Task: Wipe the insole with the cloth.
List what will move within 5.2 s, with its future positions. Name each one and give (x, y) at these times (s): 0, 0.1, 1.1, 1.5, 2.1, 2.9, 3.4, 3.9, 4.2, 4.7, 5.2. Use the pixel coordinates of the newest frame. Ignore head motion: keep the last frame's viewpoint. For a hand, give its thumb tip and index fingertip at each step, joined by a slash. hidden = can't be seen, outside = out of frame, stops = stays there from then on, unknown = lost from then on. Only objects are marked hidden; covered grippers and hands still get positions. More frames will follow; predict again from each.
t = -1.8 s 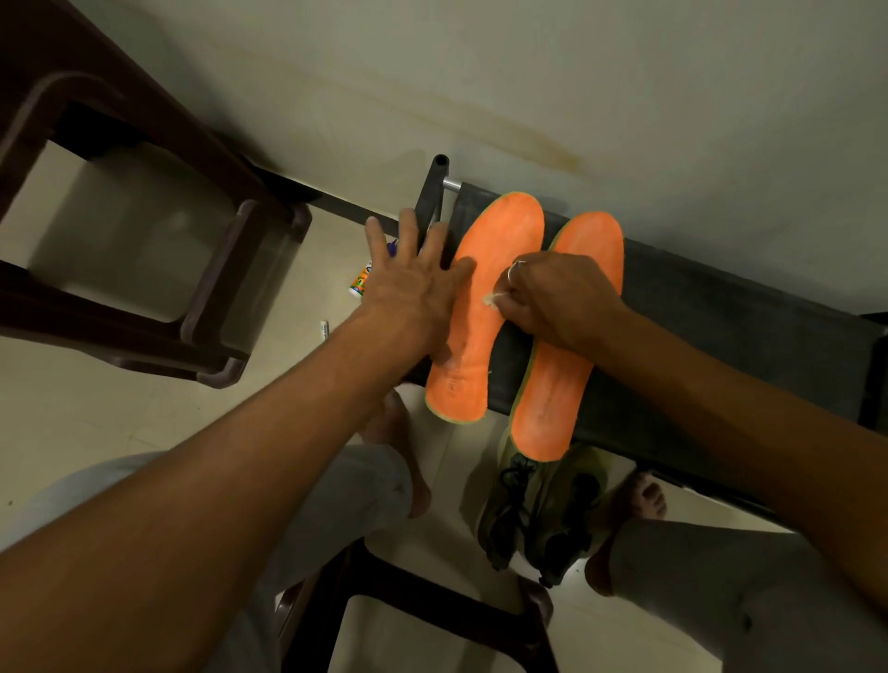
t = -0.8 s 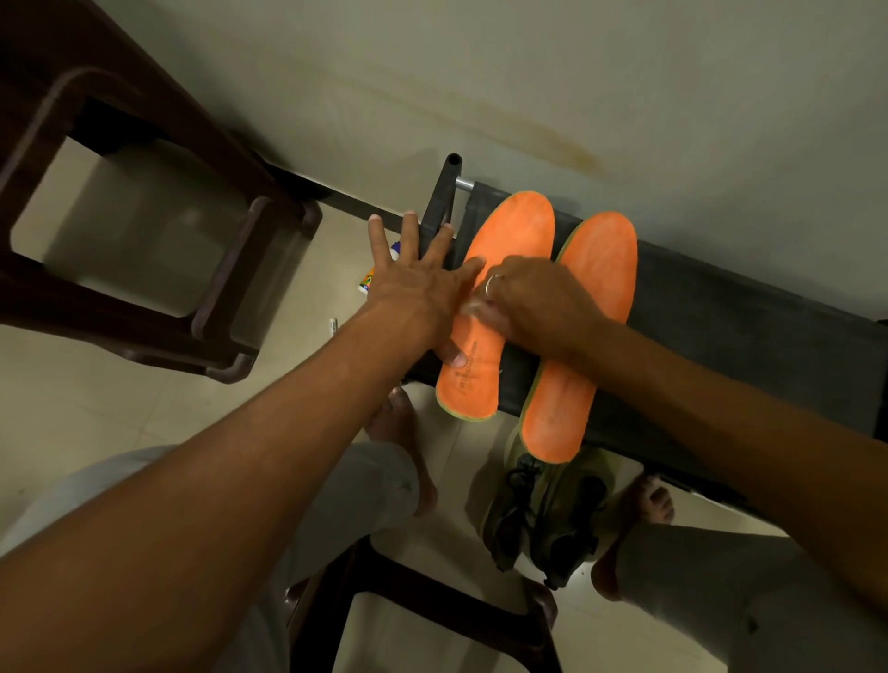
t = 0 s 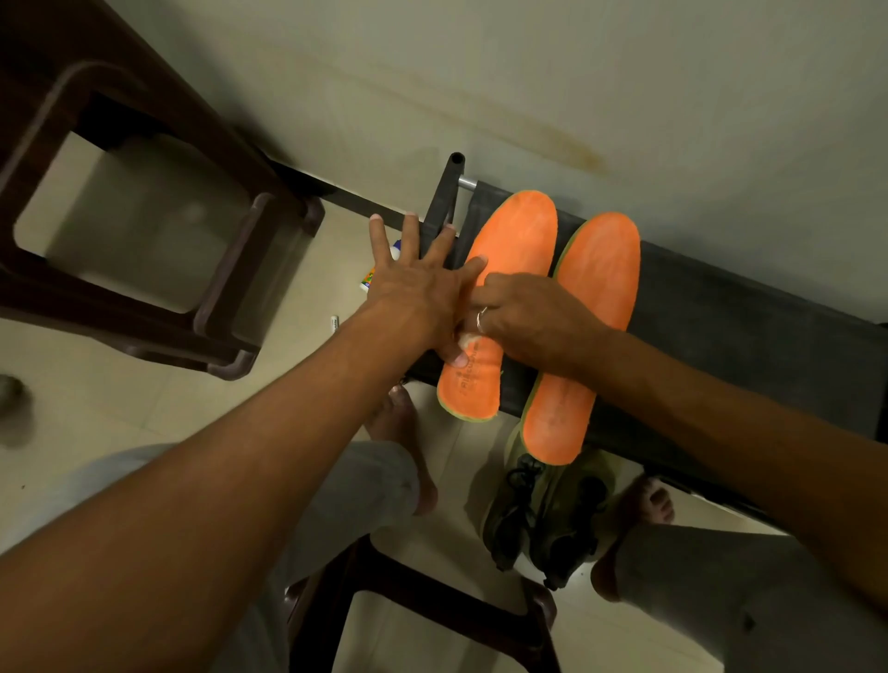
small white cloth: (466, 337) (478, 316) (488, 307) (506, 263) (479, 298) (497, 262) (466, 323) (480, 286) (477, 303) (475, 352) (490, 311)
right hand: (493, 318)/(493, 319) (499, 309)/(491, 308) (493, 297)/(514, 304) (519, 252)/(539, 265) (487, 299)/(499, 299) (503, 260)/(520, 268) (476, 311)/(492, 314) (485, 277)/(499, 279) (490, 290)/(510, 299) (484, 344)/(518, 356) (502, 300)/(531, 314)

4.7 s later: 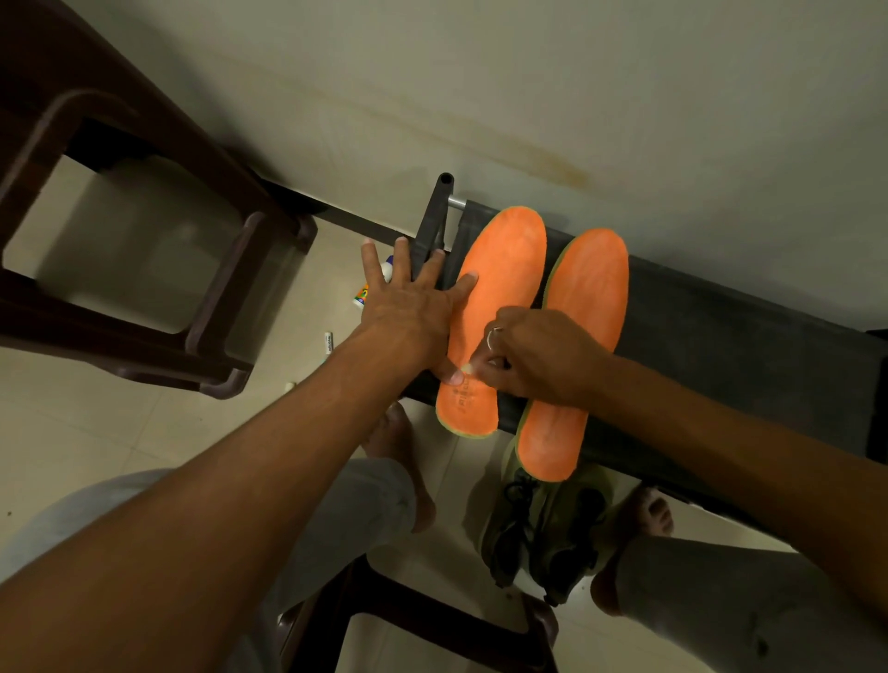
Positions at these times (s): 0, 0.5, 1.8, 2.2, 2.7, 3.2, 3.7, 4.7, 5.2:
small white cloth: (468, 368) (482, 326) (468, 305) (472, 297) (501, 240) (495, 245) (494, 238) (491, 235) (475, 266)
right hand: (477, 359)/(511, 371) (494, 316)/(522, 329) (472, 300)/(488, 303) (470, 292)/(490, 297) (512, 236)/(531, 240) (510, 245)/(518, 244) (511, 227)/(525, 232) (509, 224)/(524, 235) (493, 245)/(480, 244)

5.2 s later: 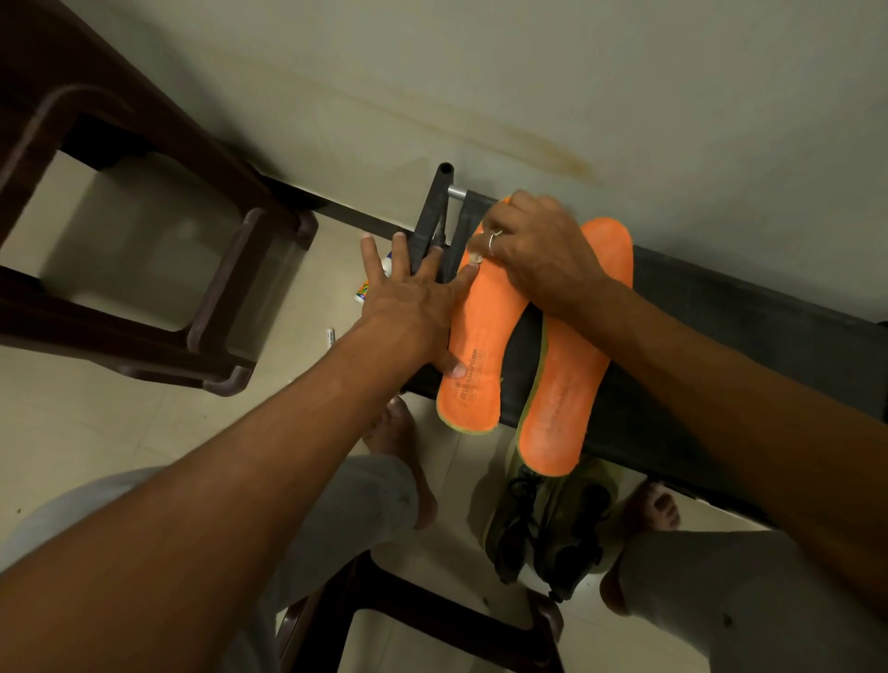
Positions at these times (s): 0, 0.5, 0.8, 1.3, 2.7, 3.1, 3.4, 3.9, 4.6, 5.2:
small white cloth: (476, 260) (492, 235) (499, 236) (497, 256) (500, 304) (516, 277) (508, 273) (505, 238) (524, 186) (518, 195)
right hand: (493, 239)/(481, 237) (509, 213)/(502, 215) (519, 226)/(526, 232) (505, 258)/(525, 267) (511, 288)/(535, 298) (530, 271)/(552, 282) (521, 269)/(548, 280) (511, 249)/(525, 253) (538, 182)/(556, 196) (538, 188)/(553, 199)

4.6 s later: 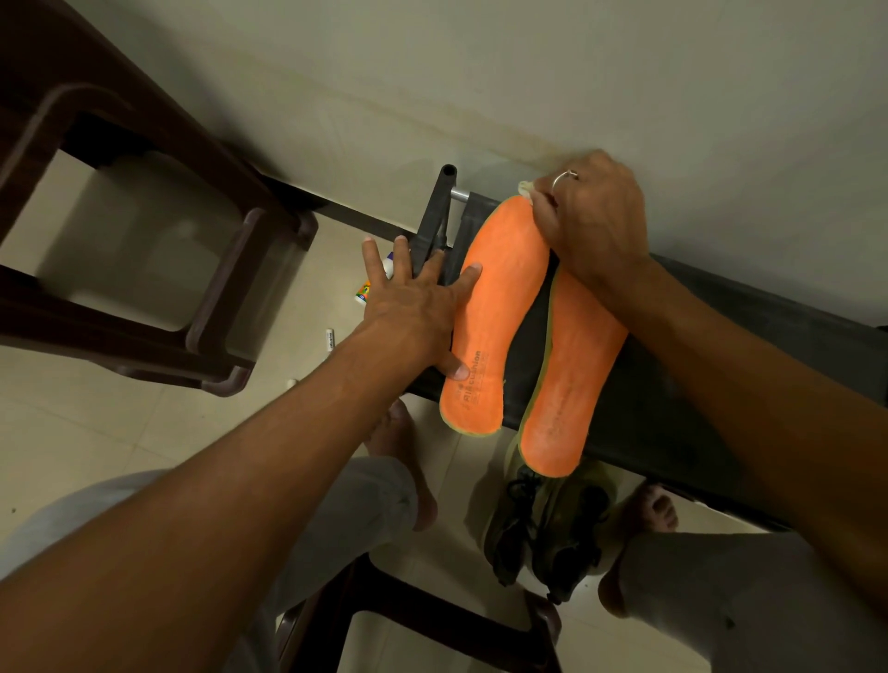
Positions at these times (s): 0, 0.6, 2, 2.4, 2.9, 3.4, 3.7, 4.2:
small white cloth: (526, 189) (520, 198) (494, 314) (479, 375) (478, 329) (450, 367) (447, 354) (449, 354)
left hand: (467, 371)/(474, 254) (467, 369)/(473, 253) (467, 368)/(472, 253) (463, 371)/(471, 256) (450, 395)/(469, 259) stops
right hand: (540, 184)/(558, 199) (540, 191)/(554, 202) (508, 305)/(508, 304) (511, 354)/(501, 359) (490, 329)/(506, 343) (455, 364)/(469, 372) (454, 358)/(459, 358) (464, 356)/(457, 349)

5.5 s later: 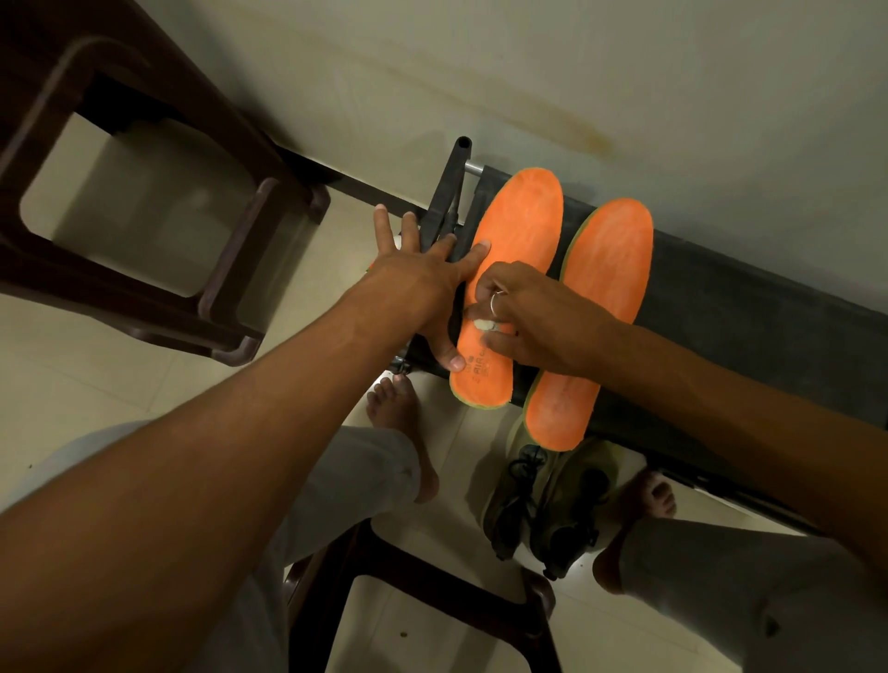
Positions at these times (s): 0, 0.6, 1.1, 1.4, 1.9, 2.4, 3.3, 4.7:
small white cloth: (486, 326) (477, 311) (466, 334) (473, 343) (472, 321) (474, 332) (465, 354) (492, 350)
right hand: (487, 332)/(474, 315) (482, 313)/(487, 322) (482, 339)/(483, 338) (472, 324)/(483, 336) (471, 323)/(484, 332) (477, 316)/(486, 329) (469, 336)/(476, 345) (500, 347)/(507, 357)

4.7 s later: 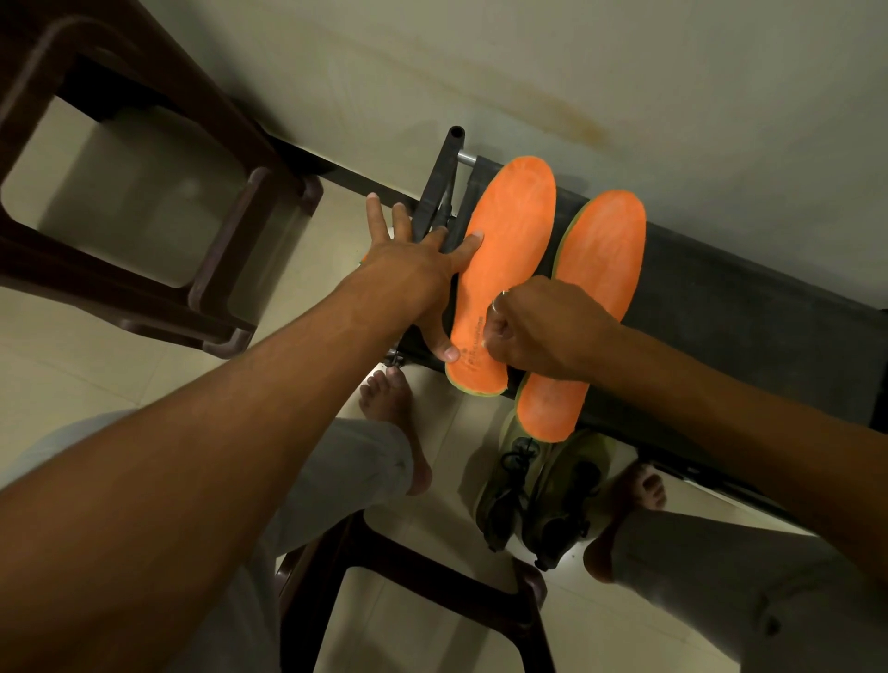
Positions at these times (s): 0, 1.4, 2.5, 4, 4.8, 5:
small white cloth: (484, 341) (465, 355) (454, 358) (483, 378) (481, 334) (477, 365)
left hand: (456, 356)/(477, 225) (457, 354)/(478, 223) (453, 330)/(475, 220) (462, 336)/(477, 222) stops
right hand: (492, 339)/(499, 349) (462, 351)/(481, 361) (460, 351)/(479, 358) (486, 374)/(486, 385) (480, 335)/(477, 346) (479, 362)/(473, 366)

